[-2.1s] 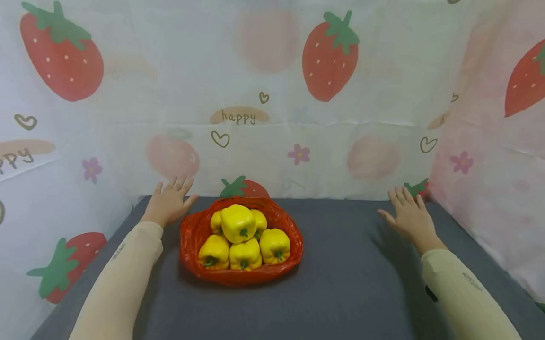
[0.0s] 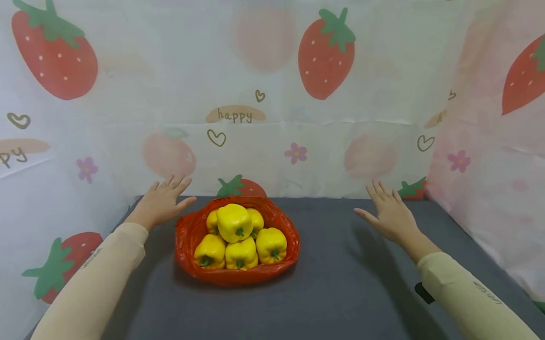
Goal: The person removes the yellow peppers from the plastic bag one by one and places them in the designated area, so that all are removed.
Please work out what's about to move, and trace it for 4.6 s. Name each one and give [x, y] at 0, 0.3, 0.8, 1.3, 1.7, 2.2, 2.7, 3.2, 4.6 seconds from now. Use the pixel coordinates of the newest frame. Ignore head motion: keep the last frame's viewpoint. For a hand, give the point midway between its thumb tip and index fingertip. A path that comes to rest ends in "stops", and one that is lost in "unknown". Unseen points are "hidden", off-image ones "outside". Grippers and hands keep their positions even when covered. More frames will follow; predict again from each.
right hand: [351, 196] [347, 198] [330, 206] [316, 214] [309, 212] [301, 217] [292, 223] [275, 224] [249, 219]

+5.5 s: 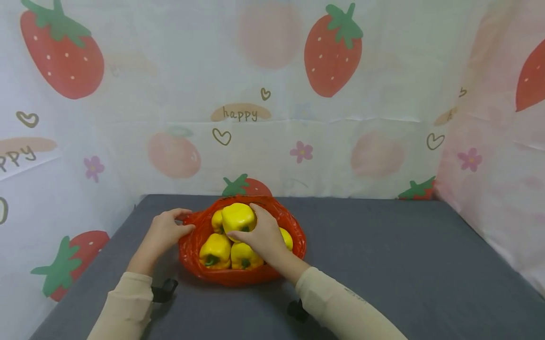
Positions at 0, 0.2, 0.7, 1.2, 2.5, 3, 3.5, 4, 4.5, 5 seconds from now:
yellow bell pepper: [238, 220] [239, 220] [251, 215] [285, 209] [333, 211] [342, 212] [346, 215] [347, 217] [345, 219] [344, 224]
right hand: [239, 212] [239, 212] [252, 209] [283, 204] [329, 207] [337, 207] [343, 210] [344, 211] [342, 213] [339, 218]

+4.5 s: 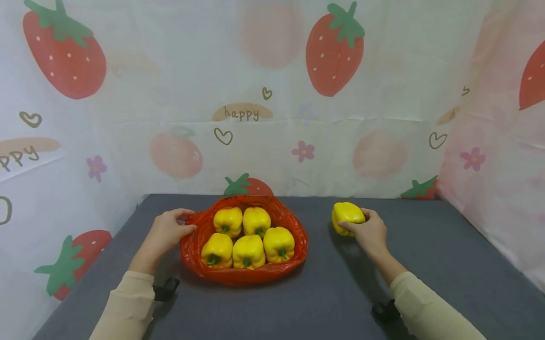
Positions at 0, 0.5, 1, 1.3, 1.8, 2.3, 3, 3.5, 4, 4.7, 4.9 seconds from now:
yellow bell pepper: [347, 218] [345, 224] [343, 224] [343, 225] [340, 223] stops
right hand: [344, 212] [341, 217] [341, 218] [341, 218] [339, 220] [342, 214] [321, 212] [293, 220] [284, 227] [277, 229] [275, 231]

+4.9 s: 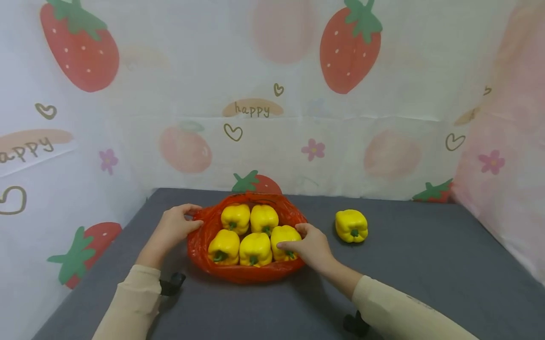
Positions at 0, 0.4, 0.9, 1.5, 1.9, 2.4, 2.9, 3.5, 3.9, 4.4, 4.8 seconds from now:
yellow bell pepper: [285, 243] [285, 243] [289, 238] [297, 233] [305, 232] [318, 229] [333, 222] [351, 218] [364, 215] [384, 208] [395, 208]
right hand: [283, 229] [280, 231] [286, 224] [295, 219] [303, 216] [314, 214] [330, 209] [346, 204] [358, 202] [376, 197] [386, 197]

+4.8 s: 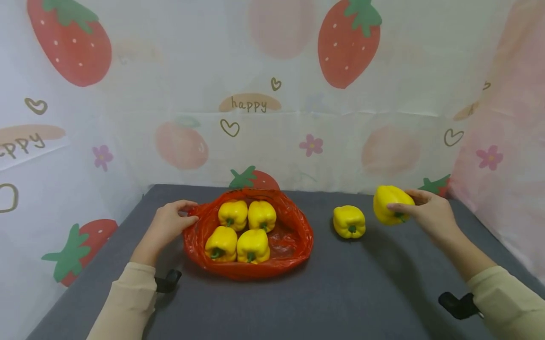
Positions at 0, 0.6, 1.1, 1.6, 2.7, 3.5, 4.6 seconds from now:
yellow bell pepper: [393, 205] [393, 211] [393, 216] [391, 221] stops
right hand: [384, 193] [386, 198] [387, 203] [384, 207] [385, 208] [329, 198] [268, 227]

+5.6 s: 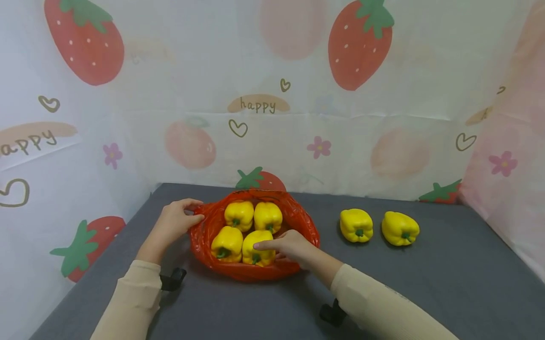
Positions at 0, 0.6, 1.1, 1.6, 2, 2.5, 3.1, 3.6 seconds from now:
yellow bell pepper: [258, 248] [262, 243] [272, 239] [288, 233] [309, 223] [339, 215] [372, 212] [395, 207]
right hand: [264, 243] [263, 238] [272, 231] [291, 224] [311, 214] [339, 208] [370, 203] [394, 199]

